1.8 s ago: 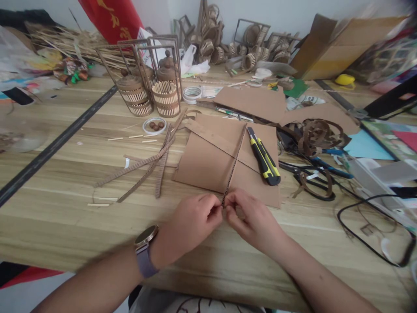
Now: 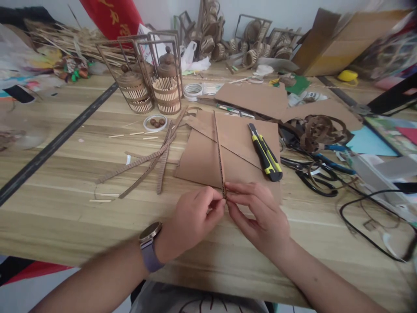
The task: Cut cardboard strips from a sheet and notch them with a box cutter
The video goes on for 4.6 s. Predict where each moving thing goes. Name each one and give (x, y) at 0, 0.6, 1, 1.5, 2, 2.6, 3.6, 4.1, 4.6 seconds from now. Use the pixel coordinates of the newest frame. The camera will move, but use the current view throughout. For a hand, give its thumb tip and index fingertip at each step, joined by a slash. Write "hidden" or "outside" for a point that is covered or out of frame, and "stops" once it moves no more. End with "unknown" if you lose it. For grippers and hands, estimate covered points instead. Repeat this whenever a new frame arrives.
narrow corrugated cardboard strip: (220, 155) (220, 159) (219, 158) (223, 154) (223, 154) (222, 155) (248, 141) (228, 148) (219, 155)
left hand: (219, 199)/(220, 206) (218, 204)/(224, 210) (220, 205)/(223, 213) (228, 201)/(222, 208) (220, 200)/(220, 212) (231, 199)/(225, 210) (228, 194)/(223, 210) (227, 194)/(222, 211) (225, 196)/(220, 214)
right hand: (230, 200)/(226, 202) (235, 199)/(232, 204) (238, 198)/(237, 204) (235, 199)/(232, 205) (235, 199)/(232, 205) (236, 199)/(234, 205) (234, 200)/(230, 200) (227, 200)/(223, 181) (231, 200)/(224, 183)

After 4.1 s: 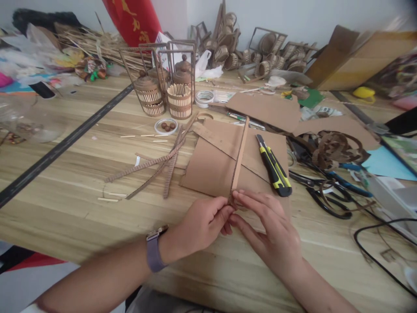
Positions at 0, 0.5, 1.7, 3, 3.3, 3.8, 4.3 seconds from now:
narrow corrugated cardboard strip: (240, 159) (230, 165) (224, 157) (221, 155) (227, 151) (235, 150) (236, 156)
black and yellow box cutter: (274, 168) (274, 168) (282, 186) (260, 212) (256, 216) stops
left hand: (236, 207)/(229, 223) (234, 208)/(228, 226) (225, 191)/(224, 207) (227, 193)/(225, 208) (226, 200)/(225, 214) (230, 202)/(226, 216) (232, 205)/(224, 222)
right hand: (235, 212)/(234, 193) (240, 213)/(235, 195) (292, 173)/(273, 182) (254, 217)/(240, 187) (246, 218)/(230, 189) (246, 218)/(228, 191) (251, 223)/(232, 194)

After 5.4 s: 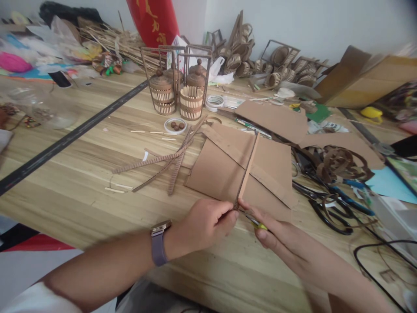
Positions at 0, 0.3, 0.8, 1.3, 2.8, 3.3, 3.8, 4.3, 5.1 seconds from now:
narrow corrugated cardboard strip: (248, 170) (246, 169) (241, 168) (248, 173) (258, 175) (259, 176) (259, 178) (259, 171) (247, 171)
left hand: (237, 213)/(225, 228) (237, 212)/(225, 229) (236, 208)/(229, 225) (242, 210)/(231, 228) (241, 199)/(229, 220) (243, 200)/(228, 222) (246, 207)/(232, 226) (243, 211)/(232, 230) (241, 211)/(230, 231)
right hand: (254, 233)/(236, 201) (254, 233)/(235, 202) (248, 225)/(231, 199) (260, 229)/(236, 205) (252, 226)/(236, 195) (253, 225)/(237, 196) (254, 227)/(236, 204) (254, 234)/(238, 202) (251, 225)/(236, 203)

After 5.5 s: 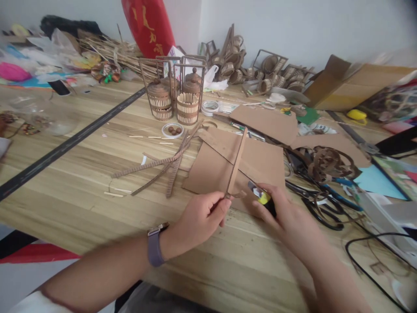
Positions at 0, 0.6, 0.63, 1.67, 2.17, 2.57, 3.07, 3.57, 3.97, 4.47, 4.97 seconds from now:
narrow corrugated cardboard strip: (237, 163) (238, 164) (236, 164) (243, 172) (236, 170) (238, 168) (238, 168) (238, 169) (239, 165) (250, 182) (248, 176)
black and yellow box cutter: (267, 202) (256, 217) (256, 217) (258, 221) (253, 219) (258, 231) (257, 222) (263, 235) (259, 200) (274, 210) (274, 210)
left hand: (230, 200)/(224, 218) (230, 201)/(224, 217) (230, 201)/(224, 218) (237, 211)/(235, 218) (236, 211)/(233, 218) (234, 208)/(232, 217) (233, 209)/(229, 219) (235, 207)/(225, 223) (232, 204)/(234, 198) (242, 217)/(234, 227) (239, 216)/(229, 229)
right hand: (254, 201)/(253, 188) (246, 219)/(238, 195) (246, 219)/(237, 195) (246, 222)/(234, 202) (241, 217)/(233, 200) (246, 216)/(234, 194) (242, 219)/(234, 196) (248, 212)/(236, 203) (247, 201)/(253, 183) (239, 216)/(235, 210) (240, 214)/(236, 213)

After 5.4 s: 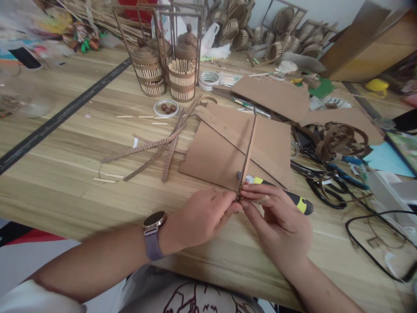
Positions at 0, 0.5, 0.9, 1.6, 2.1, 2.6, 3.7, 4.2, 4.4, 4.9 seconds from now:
narrow corrugated cardboard strip: (248, 155) (240, 159) (236, 161) (236, 159) (241, 155) (269, 143) (232, 160) (232, 163) (235, 166) (257, 151)
left hand: (241, 205)/(231, 213) (242, 206)/(236, 215) (242, 209)/(240, 214) (241, 203)/(231, 218) (238, 202)/(230, 218) (236, 198)/(232, 214) (239, 204)/(233, 219) (240, 207)/(234, 218) (244, 214)/(236, 224) (247, 206)/(235, 219)
right hand: (241, 199)/(238, 198) (245, 198)/(243, 200) (249, 198)/(247, 200) (243, 199)/(241, 200) (246, 199)/(244, 202) (244, 200)/(244, 199) (244, 200)/(245, 194) (249, 202)/(249, 206) (249, 207)/(254, 213) (245, 206)/(249, 214)

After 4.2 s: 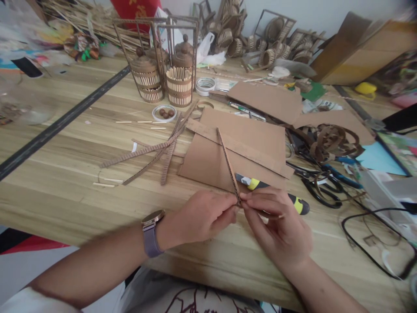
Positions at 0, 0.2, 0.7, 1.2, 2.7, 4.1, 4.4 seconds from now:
narrow corrugated cardboard strip: (229, 165) (231, 168) (251, 153) (246, 160) (257, 156) (254, 155) (248, 163)
left hand: (238, 208)/(232, 219) (241, 214)/(234, 225) (243, 206)/(233, 220) (237, 207)/(232, 221) (238, 199)/(232, 215) (241, 196)/(230, 214) (243, 201)/(229, 216)
right hand: (245, 202)/(245, 206) (246, 207)/(249, 213) (242, 207)/(245, 214) (247, 207)/(260, 209) (242, 204)/(249, 199) (245, 203)/(246, 201) (252, 204)/(252, 205)

